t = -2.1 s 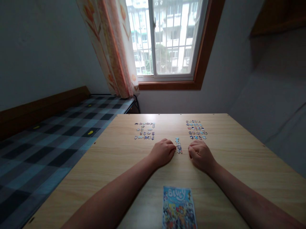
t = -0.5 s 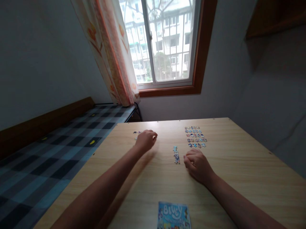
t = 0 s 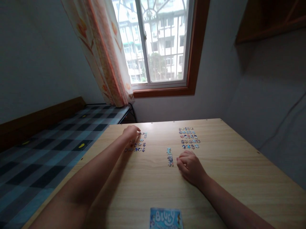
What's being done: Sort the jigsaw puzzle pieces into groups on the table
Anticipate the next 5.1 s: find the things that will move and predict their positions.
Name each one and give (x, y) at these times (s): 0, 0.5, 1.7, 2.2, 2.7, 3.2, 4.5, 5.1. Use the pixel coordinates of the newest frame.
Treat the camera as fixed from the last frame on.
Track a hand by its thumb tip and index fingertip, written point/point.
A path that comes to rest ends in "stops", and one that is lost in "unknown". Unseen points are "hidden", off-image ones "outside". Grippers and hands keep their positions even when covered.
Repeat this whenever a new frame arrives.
small jigsaw piece: (140, 134) (139, 134) (172, 161) stops
left hand: (139, 134)/(140, 132) (139, 133)/(139, 132) (171, 163)/(173, 162) (171, 165)/(175, 164) (172, 165)/(175, 166) (171, 167)/(175, 167) (168, 159)/(162, 164) (165, 157)/(158, 164)
right hand: (178, 159)/(182, 171) (177, 159)/(183, 172) (177, 155)/(176, 163) (176, 168)/(173, 168) (174, 168)/(172, 169) (179, 160)/(176, 163) stops

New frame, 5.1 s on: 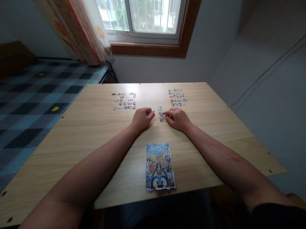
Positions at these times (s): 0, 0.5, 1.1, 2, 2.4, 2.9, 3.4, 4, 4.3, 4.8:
small light blue jigsaw piece: (115, 108) (115, 108) (115, 108) (115, 108) (115, 108) (115, 108) (110, 108) (110, 108) (116, 99) (159, 118)
left hand: (153, 112)/(146, 117) (151, 113)/(145, 119) (154, 115)/(148, 121) (154, 116)/(149, 123) (133, 99)/(133, 104) (111, 111)/(112, 110) (111, 111)/(110, 112) (111, 112)/(110, 112) (118, 104)/(117, 104) (157, 122)/(159, 121)
right hand: (166, 116)/(162, 115) (165, 118)/(159, 114) (165, 116)/(163, 118) (165, 115)/(165, 120) (165, 115)/(165, 119) (165, 114)/(165, 119) (165, 114)/(166, 119) (165, 115)/(166, 120) (165, 114)/(166, 120) (164, 118)/(161, 118)

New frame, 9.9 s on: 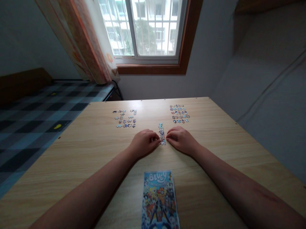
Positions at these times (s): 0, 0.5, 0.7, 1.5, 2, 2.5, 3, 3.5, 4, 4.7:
left hand: (159, 141)/(157, 143) (152, 135)/(145, 140) (154, 133)/(145, 139) (155, 133)/(145, 139) (155, 134)/(146, 140) (159, 138)/(152, 146) (150, 126)/(146, 134) (113, 112)/(113, 112) (118, 113)/(118, 113) (118, 114)/(119, 114)
right hand: (168, 139)/(167, 141) (170, 133)/(174, 142) (172, 132)/(178, 144) (172, 133)/(182, 143) (171, 135)/(179, 145) (169, 135)/(176, 146) stops

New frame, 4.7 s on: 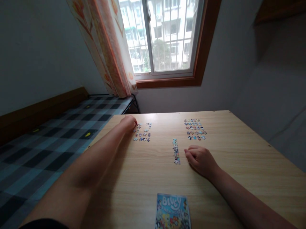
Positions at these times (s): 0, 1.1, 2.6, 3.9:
small jigsaw piece: (137, 125) (156, 140) (178, 169) (177, 167)
left hand: (137, 125)/(137, 126) (154, 134)/(157, 134) (179, 164)/(178, 162) (173, 161)/(180, 162)
right hand: (185, 151)/(193, 164) (186, 149)/(192, 162) (183, 169)/(179, 169) (182, 167)/(180, 169)

